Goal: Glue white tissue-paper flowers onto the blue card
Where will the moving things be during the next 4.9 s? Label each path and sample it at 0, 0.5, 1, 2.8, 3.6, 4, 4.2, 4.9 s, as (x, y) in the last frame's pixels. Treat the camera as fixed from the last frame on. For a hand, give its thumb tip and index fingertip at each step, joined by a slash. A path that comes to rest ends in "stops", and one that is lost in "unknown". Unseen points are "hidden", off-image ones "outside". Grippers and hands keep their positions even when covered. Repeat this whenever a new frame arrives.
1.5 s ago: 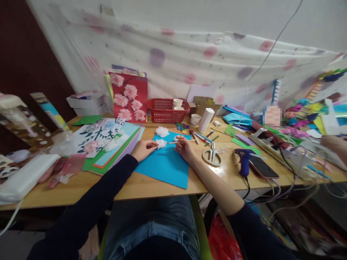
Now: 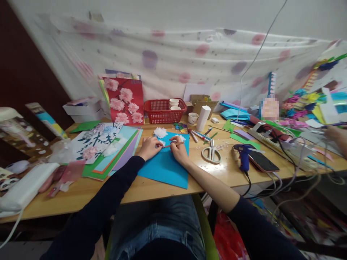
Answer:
orange pencil: (174, 144) (173, 145) (160, 134) (175, 139) stops
left hand: (161, 146)/(162, 147) (158, 152)/(159, 139) (154, 161)/(153, 138) (112, 137)/(118, 131) (114, 132)/(115, 134) (114, 132)/(116, 134) (118, 134)/(119, 135) (118, 130)/(116, 132)
right hand: (170, 146)/(170, 140) (170, 145)/(168, 141) (160, 140)/(159, 137) (173, 133)/(172, 135) stops

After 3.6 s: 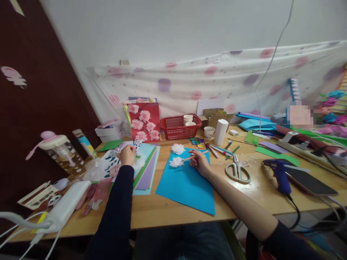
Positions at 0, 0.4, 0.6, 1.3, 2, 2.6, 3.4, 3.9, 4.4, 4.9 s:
orange pencil: (195, 156) (194, 156) (194, 156) (194, 156) (193, 160) (192, 159) (184, 157) (194, 157) (196, 158) (192, 160)
white tissue-paper petal: hidden hidden hidden (137, 150) (181, 162) hidden hidden hidden hidden hidden
left hand: (135, 150)/(136, 152) (135, 150)/(136, 152) (138, 151)/(139, 152) (139, 148)/(137, 150) (180, 163)/(181, 164) (177, 168)/(177, 155) (174, 178)/(173, 154) (173, 176)/(173, 156) (141, 154)/(139, 155) (156, 149)/(152, 152)
right hand: (191, 151)/(191, 152) (191, 151)/(190, 152) (191, 151)/(190, 153) (191, 150)/(191, 153) (194, 155)/(191, 153) (189, 157)/(186, 156) (183, 160)/(181, 157) (192, 153)/(191, 151) (194, 152)/(194, 151) (189, 157)/(186, 154)

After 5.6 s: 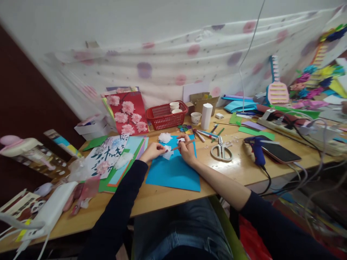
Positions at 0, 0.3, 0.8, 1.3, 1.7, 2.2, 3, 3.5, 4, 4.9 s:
orange pencil: (179, 147) (179, 148) (173, 148) (179, 145) (179, 147) (171, 144) (179, 145) (166, 148) (171, 143) (178, 143)
left hand: (168, 151)/(165, 153) (167, 149)/(166, 149) (166, 165)/(163, 144) stops

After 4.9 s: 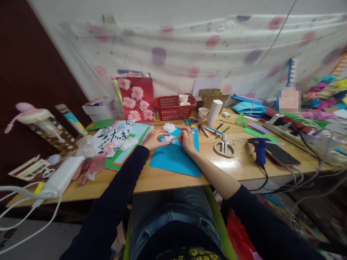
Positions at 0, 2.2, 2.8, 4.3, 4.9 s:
blue hot glue gun: (260, 149) hidden (178, 140) (181, 141) (182, 141)
left hand: (169, 144)/(170, 136) (153, 137)/(153, 140) stops

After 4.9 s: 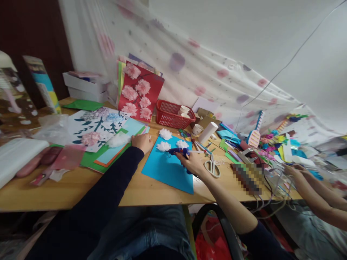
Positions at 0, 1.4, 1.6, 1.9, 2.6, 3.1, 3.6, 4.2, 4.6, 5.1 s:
blue hot glue gun: (181, 152) (181, 153) (181, 153) (182, 154) (184, 153) (182, 155) (185, 153) (243, 165) (234, 163) (234, 162)

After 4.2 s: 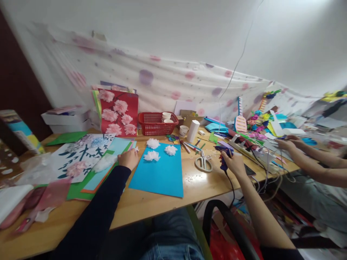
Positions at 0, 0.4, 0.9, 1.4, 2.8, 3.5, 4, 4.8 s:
white tissue-paper petal: (136, 150) (137, 150) (138, 151) (145, 149) (156, 153) (154, 154) (154, 154) hidden
left hand: (135, 152)/(136, 154) (137, 152)/(137, 156) (139, 152)/(139, 156) (143, 152)/(142, 153) (157, 155)/(154, 152) (156, 155)/(149, 150) (155, 153)/(152, 147) unknown
right hand: (221, 152)/(220, 159) (214, 154)/(216, 161) (216, 154)/(218, 158) (228, 154)/(229, 162) (161, 153)/(160, 154) (159, 155)/(157, 157) (161, 151)/(155, 155) (161, 146)/(160, 157)

